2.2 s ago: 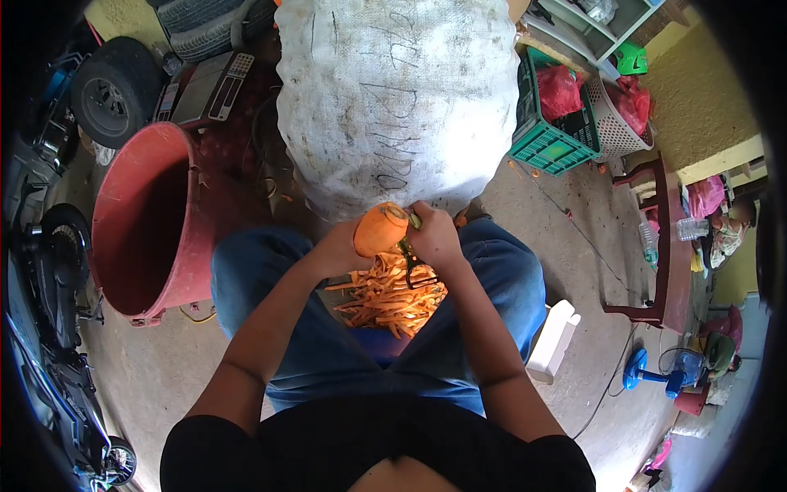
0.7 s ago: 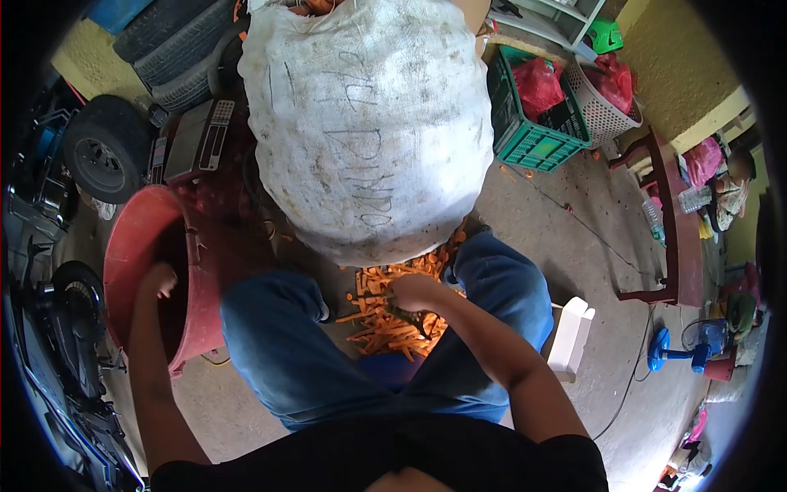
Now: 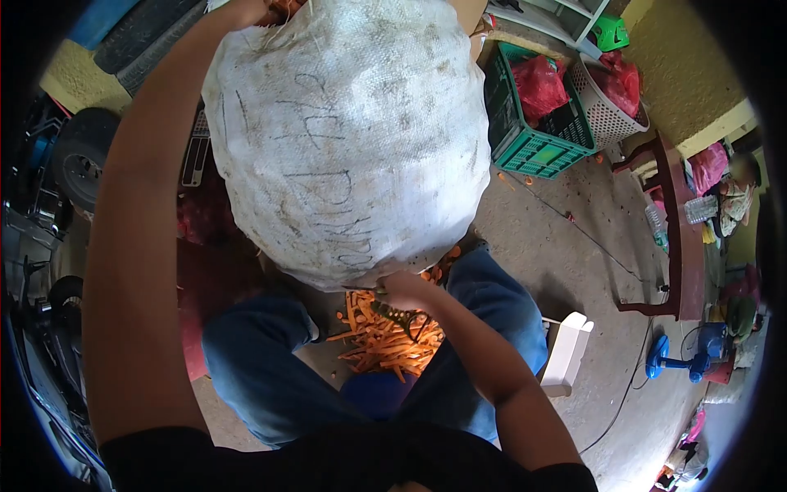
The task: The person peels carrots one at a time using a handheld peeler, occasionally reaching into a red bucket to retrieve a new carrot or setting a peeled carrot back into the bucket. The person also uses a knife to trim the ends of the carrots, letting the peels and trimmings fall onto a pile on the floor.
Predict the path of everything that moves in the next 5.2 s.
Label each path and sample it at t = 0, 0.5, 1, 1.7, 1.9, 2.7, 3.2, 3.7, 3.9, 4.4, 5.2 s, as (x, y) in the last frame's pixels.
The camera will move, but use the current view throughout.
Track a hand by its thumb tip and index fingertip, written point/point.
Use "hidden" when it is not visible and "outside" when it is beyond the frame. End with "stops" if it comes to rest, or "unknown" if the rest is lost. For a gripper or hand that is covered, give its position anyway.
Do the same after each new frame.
large tapered carrot: hidden hidden hidden hidden hidden hidden (142, 55) (325, 327) (345, 336) (354, 329) (355, 325)
green handheld peeler: (402, 317) (410, 314) (404, 314) (411, 304) (410, 304) (410, 303) (413, 309) (406, 315) (408, 315) (364, 324) (388, 295)
small knife: (363, 289) (372, 287) (370, 289) (367, 281) (366, 282) (368, 282) (378, 290) (407, 268) (445, 270) (406, 280) (432, 263)
left hand: (270, 17)/(259, 16) (231, 34)/(218, 38) (280, 8)/(276, 8) outside outside (296, 19)/(283, 19) (120, 16)/(142, 7) (308, 300)/(327, 302) (329, 311)/(356, 313) (350, 309)/(371, 312) (347, 301)/(369, 308)
right hand: (382, 298)/(387, 292) (395, 295)/(396, 290) (392, 295)/(392, 287) (386, 292)/(391, 285) (385, 294)/(389, 285) (389, 293)/(391, 284) (395, 298)/(396, 290) (393, 290)/(392, 293) (413, 280)/(402, 283) (378, 288)/(377, 293) (410, 264)/(406, 273)

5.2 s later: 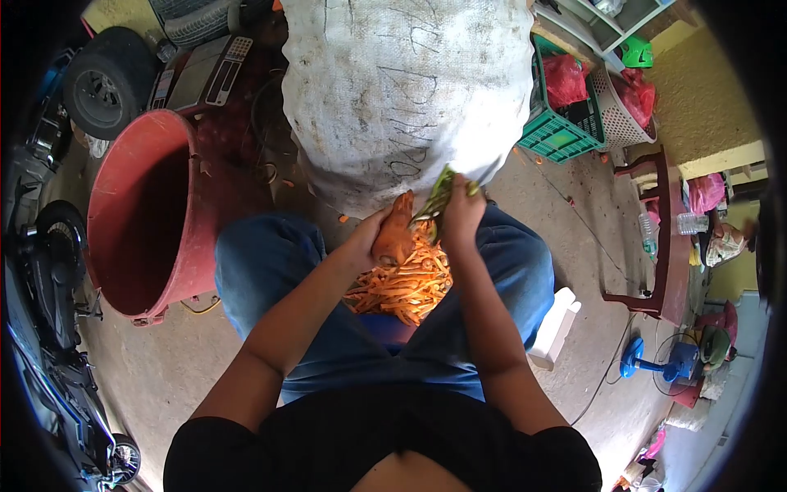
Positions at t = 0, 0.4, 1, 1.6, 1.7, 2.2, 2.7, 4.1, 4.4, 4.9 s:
large tapered carrot: (395, 231) (397, 240) (396, 244) (394, 230) (396, 241) (416, 265) (400, 245) (411, 259) (400, 244) (404, 240)
green handheld peeler: (433, 204) (407, 217) (402, 221) (424, 205) (403, 218) (469, 190) (416, 207) (465, 185) (410, 212) (452, 185)
small knife: (480, 180) (442, 176) (437, 185) (470, 175) (444, 180) (504, 174) (451, 182) (500, 168) (447, 188) (489, 169)
left hand: (391, 205)/(410, 217) (396, 214)/(413, 228) (392, 209)/(412, 219) (393, 203)/(410, 214) (394, 205)/(411, 215) (415, 232)/(423, 251) (402, 215)/(417, 228) (407, 224)/(421, 243) (398, 206)/(416, 222) (405, 210)/(421, 229)
right hand: (461, 177)/(453, 187) (435, 180)/(436, 190) (427, 186)/(425, 195) (450, 176)/(444, 186) (430, 184)/(427, 193) (489, 167)/(487, 180) (447, 174)/(445, 182) (483, 165)/(478, 176) (436, 179)/(434, 183) (475, 165)/(470, 174)

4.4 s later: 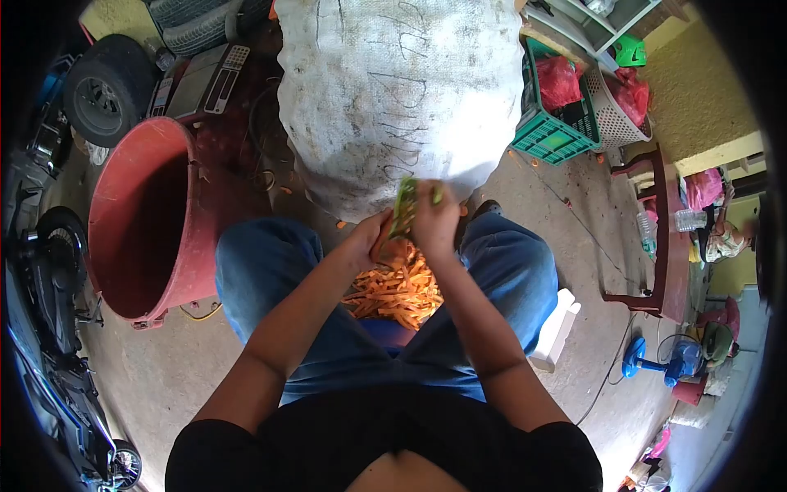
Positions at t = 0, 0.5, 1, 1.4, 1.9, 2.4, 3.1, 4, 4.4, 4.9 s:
large tapered carrot: (393, 246) (398, 242) (409, 263) (394, 244) (389, 245) (397, 241) (391, 237) (392, 258) (400, 239) (393, 237)
green handheld peeler: (402, 214) (444, 187) (471, 183) (404, 211) (396, 218) (449, 187) (455, 200) (434, 251) (395, 280) (424, 259)
small knife: (438, 189) (481, 171) (504, 172) (439, 186) (436, 181) (490, 173) (485, 175) (420, 214) (373, 208) (419, 196)
left hand: (391, 208)/(409, 224) (398, 212)/(415, 231) (409, 229)/(419, 248) (394, 210)/(414, 222) (390, 203)/(411, 217) (399, 212)/(417, 233) (399, 218)/(407, 223) (394, 272)/(409, 243) (410, 252)/(416, 225) (383, 257)/(385, 227)
right hand: (427, 180)/(425, 185) (466, 167)/(462, 176) (491, 162)/(486, 172) (435, 176)/(432, 185) (422, 181)/(420, 188) (475, 166)/(467, 177) (476, 171)/(474, 181) (419, 214)/(425, 215) (371, 237)/(362, 235) (408, 209)/(408, 214)

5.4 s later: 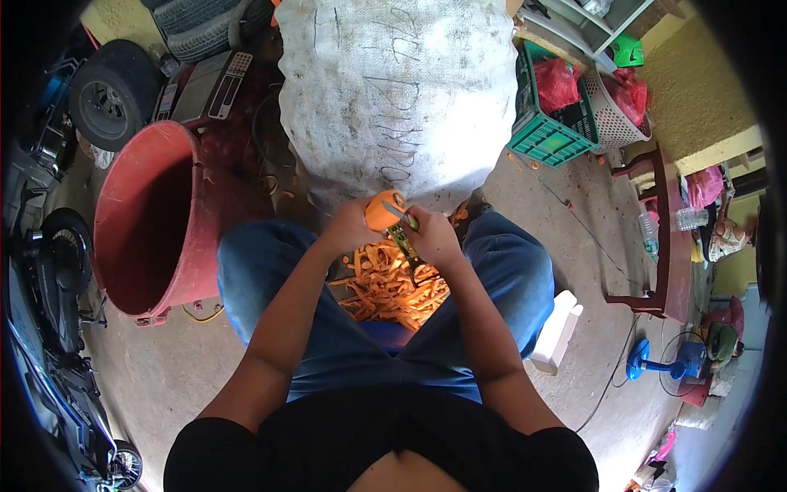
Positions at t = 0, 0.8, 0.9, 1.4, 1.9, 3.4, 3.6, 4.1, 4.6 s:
large tapered carrot: (384, 212) (384, 224) (384, 230) (264, 199) hidden hidden hidden hidden hidden
slender unpeeled carrot: hidden hidden hidden hidden hidden hidden hidden outside (332, 173)
green handheld peeler: (407, 248) (405, 253) (410, 257) (409, 282) (398, 272) (425, 252) (424, 253) (428, 251) (429, 240)
small knife: (400, 214) (407, 218) (408, 216) (385, 248) (378, 240) (394, 225) (394, 225) (398, 224) (416, 212)
left hand: (381, 235)/(382, 204) (383, 253)/(387, 229) (383, 252)/(388, 226) (264, 215)/(251, 188) (184, 270)/(184, 260) outside outside outside (319, 130)/(344, 139)
right hand: (404, 223)/(412, 221) (404, 226)/(406, 221) (407, 229)/(410, 226) (394, 262)/(402, 262) (389, 252)/(397, 249) (411, 234)/(411, 231) (411, 234)/(412, 232) (414, 232)/(414, 229) (413, 221)/(420, 221)

